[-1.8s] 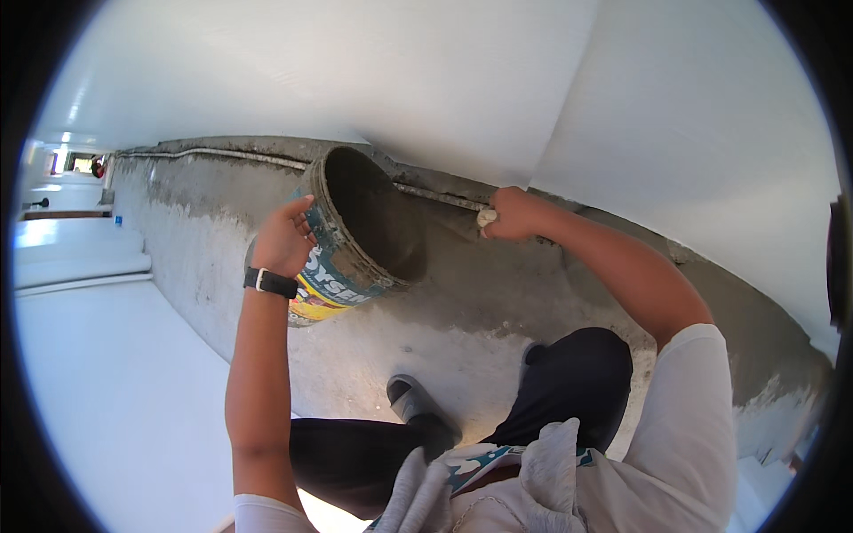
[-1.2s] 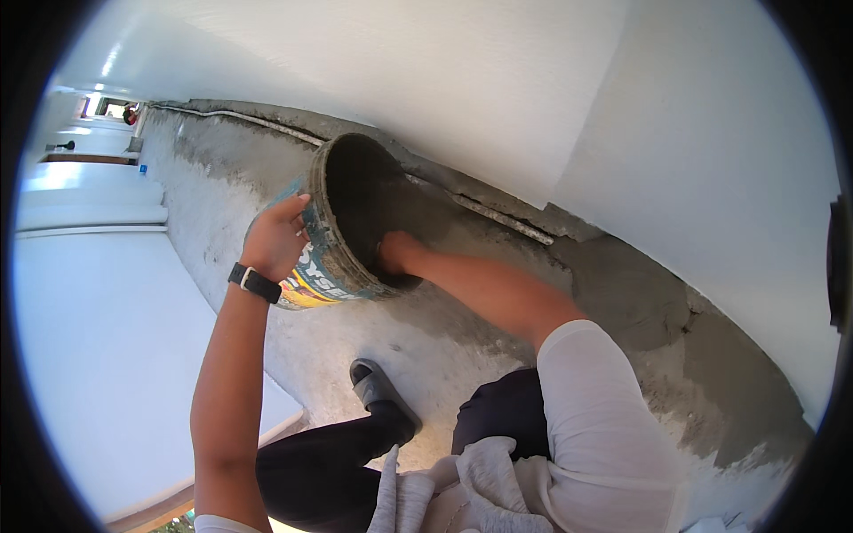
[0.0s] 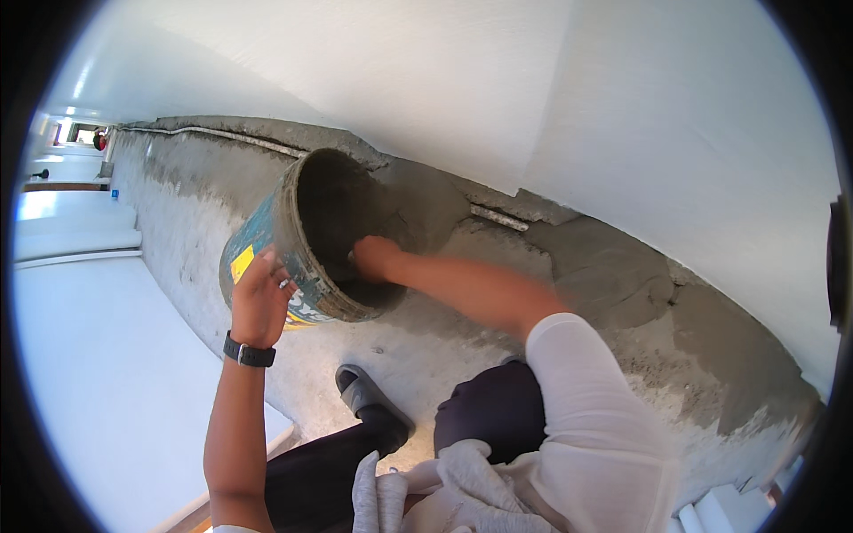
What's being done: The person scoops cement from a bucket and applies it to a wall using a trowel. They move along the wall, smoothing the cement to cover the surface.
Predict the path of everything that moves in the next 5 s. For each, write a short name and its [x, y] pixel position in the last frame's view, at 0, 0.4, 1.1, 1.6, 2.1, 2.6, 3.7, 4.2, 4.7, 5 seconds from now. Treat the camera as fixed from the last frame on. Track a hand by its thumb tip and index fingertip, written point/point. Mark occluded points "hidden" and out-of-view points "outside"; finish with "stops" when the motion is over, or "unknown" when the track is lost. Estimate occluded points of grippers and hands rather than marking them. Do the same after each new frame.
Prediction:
teal and yellow cement bucket: [317, 240] [319, 239] [341, 261] [259, 288] [248, 291] [251, 293] [332, 421] stops
pointed trowel with pale handle: [352, 256] [392, 239] [442, 278] [490, 278] [536, 272] [562, 282] [556, 326] [651, 324] [668, 330] [694, 310]
left hand: [267, 255]/[279, 245] [262, 256]/[279, 247] [222, 221]/[269, 231] [156, 309]/[206, 300] [160, 339]/[205, 327] [165, 340]/[204, 331] [198, 313]/[183, 267] [347, 295]/[340, 270] [359, 304]/[353, 286] [354, 304]/[347, 289]
right hand: [359, 264]/[365, 260] [402, 254]/[416, 247] [456, 286]/[465, 281] [486, 289]/[497, 284] [538, 293]/[549, 288] [565, 304]/[576, 305] [556, 336]/[571, 330] [634, 341]/[645, 339] [646, 351]/[658, 348] [684, 328]/[694, 322]

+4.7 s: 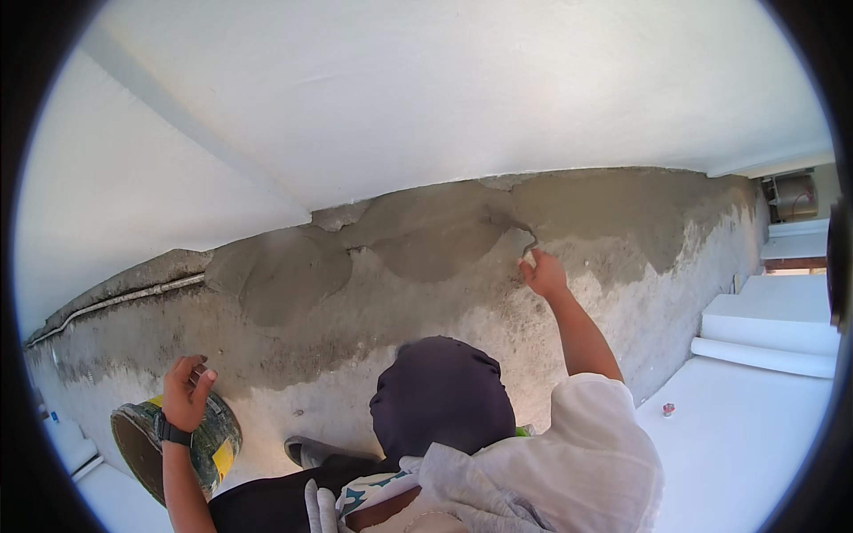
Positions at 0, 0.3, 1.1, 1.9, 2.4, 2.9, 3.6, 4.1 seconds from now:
pointed trowel with pale handle: [525, 235] [535, 199] [494, 201] [462, 210] [466, 197] [438, 206] [411, 222] [456, 220]
left hand: [211, 375]/[203, 364] [213, 380]/[206, 372] [222, 387]/[212, 377] [221, 393]/[211, 381] [218, 393]/[208, 383] [223, 395]/[212, 384] [219, 389]/[210, 378] [211, 386]/[205, 377]
right hand: [519, 266]/[530, 255] [536, 220]/[545, 208] [499, 221]/[506, 207] [471, 225]/[476, 211] [472, 215]/[479, 202] [445, 224]/[453, 210] [419, 237]/[429, 223] [457, 236]/[467, 223]

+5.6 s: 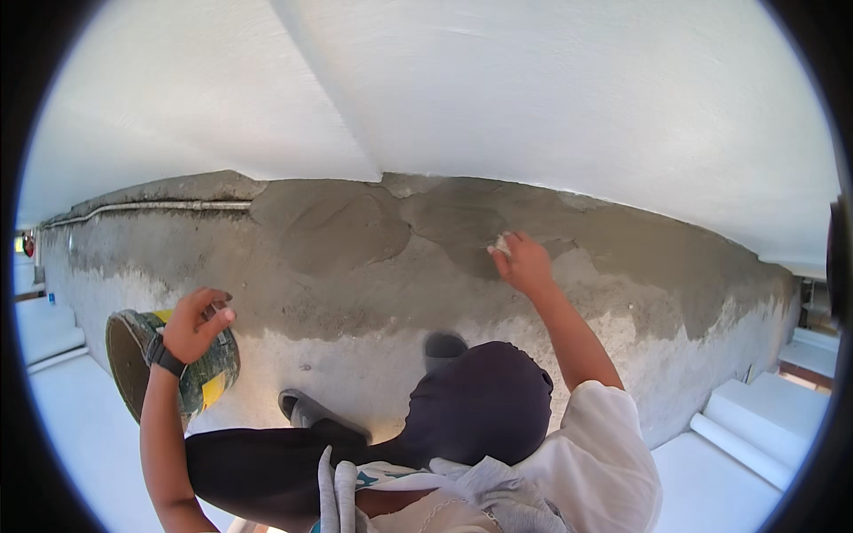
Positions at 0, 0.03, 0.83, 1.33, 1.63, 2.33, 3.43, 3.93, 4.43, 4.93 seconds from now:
pointed trowel with pale handle: [493, 235] [489, 234] [436, 217] [425, 209] [423, 210] [329, 213] [433, 241] [414, 199] [391, 208] [359, 214]
left hand: [231, 316]/[226, 304] [231, 316]/[226, 304] [217, 320]/[213, 305] [223, 328]/[215, 313] [211, 309]/[201, 306] [241, 218]/[242, 201] [240, 222]/[244, 205] [228, 226]/[243, 206] [233, 221]/[243, 205] [234, 221]/[244, 206]
right hand: [496, 252]/[505, 238] [490, 252]/[499, 238] [441, 241]/[454, 230] [433, 238]/[446, 226] [432, 234]/[445, 222] [328, 233]/[348, 224] [420, 275]/[440, 265] [407, 226]/[425, 215] [386, 231]/[402, 217] [352, 234]/[370, 221]

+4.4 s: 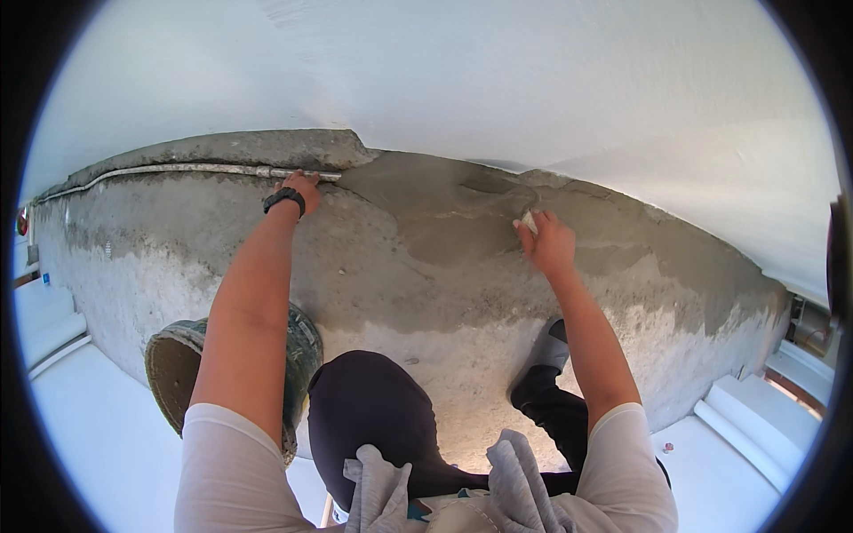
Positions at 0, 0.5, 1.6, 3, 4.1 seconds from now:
pointed trowel with pale handle: [524, 203] [489, 203] [428, 189] [637, 261] [590, 281]
left hand: [306, 192]/[315, 172] [307, 192]/[317, 173] [307, 193]/[318, 175] [278, 197]/[295, 173] [294, 197]/[311, 171]
right hand: [519, 225]/[532, 213] [484, 223]/[498, 212] [427, 209]/[443, 194] [613, 261]/[613, 271] [559, 276]/[561, 289]

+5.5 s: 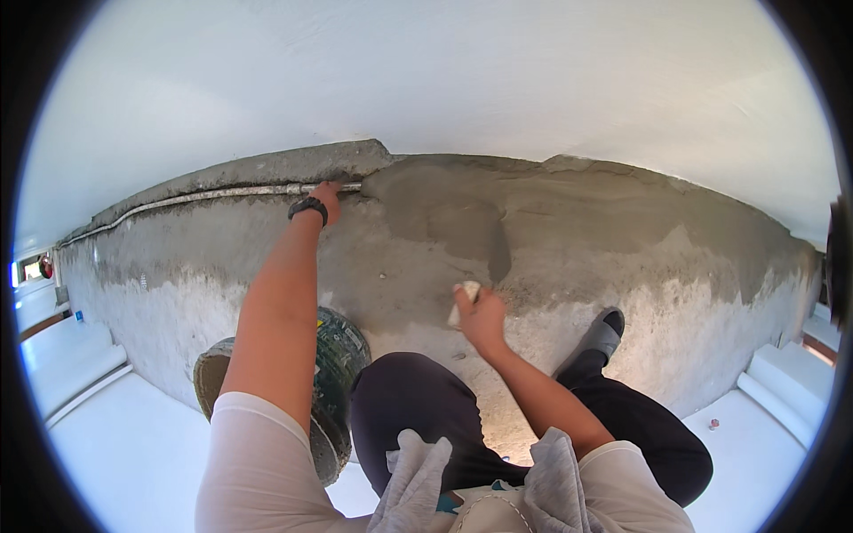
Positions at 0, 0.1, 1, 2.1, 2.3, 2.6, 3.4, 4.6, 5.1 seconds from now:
pointed trowel with pale handle: [492, 270] [457, 267] [419, 235] [424, 243] [597, 241] [696, 230] [678, 223] [684, 225] [691, 223]
left hand: [326, 204]/[340, 181] [326, 199]/[331, 179] [317, 202]/[327, 175] [302, 204]/[312, 184] [301, 205]/[310, 184] [296, 210]/[305, 186] [283, 206]/[288, 189] stops
right hand: [456, 287]/[465, 298] [427, 287]/[438, 299] [432, 266]/[433, 248] [411, 271]/[425, 264] [567, 265]/[582, 261] [684, 247]/[691, 252] [694, 237]/[699, 246] [699, 239]/[704, 251] [704, 235]/[707, 244]

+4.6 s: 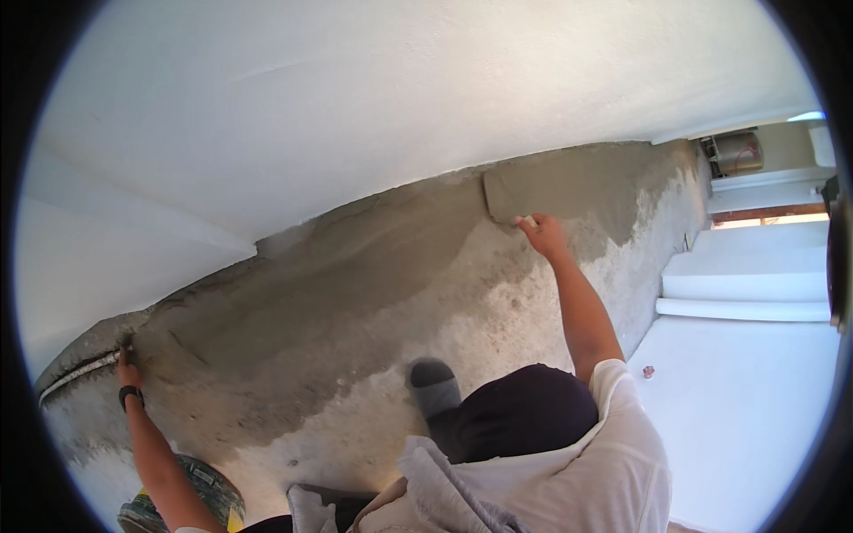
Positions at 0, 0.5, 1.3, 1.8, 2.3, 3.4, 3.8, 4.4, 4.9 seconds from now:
pointed trowel with pale handle: [496, 213] [507, 204] [504, 202] [502, 207] [509, 205] [484, 207] [489, 210] [516, 211] [474, 216]
right hand: [520, 220]/[535, 228] [528, 211]/[538, 216] [521, 202]/[534, 217] [508, 223]/[524, 224] [500, 221]/[511, 236] [510, 210]/[522, 209] [517, 215]/[526, 213] [531, 207]/[534, 224] [491, 213]/[504, 234]

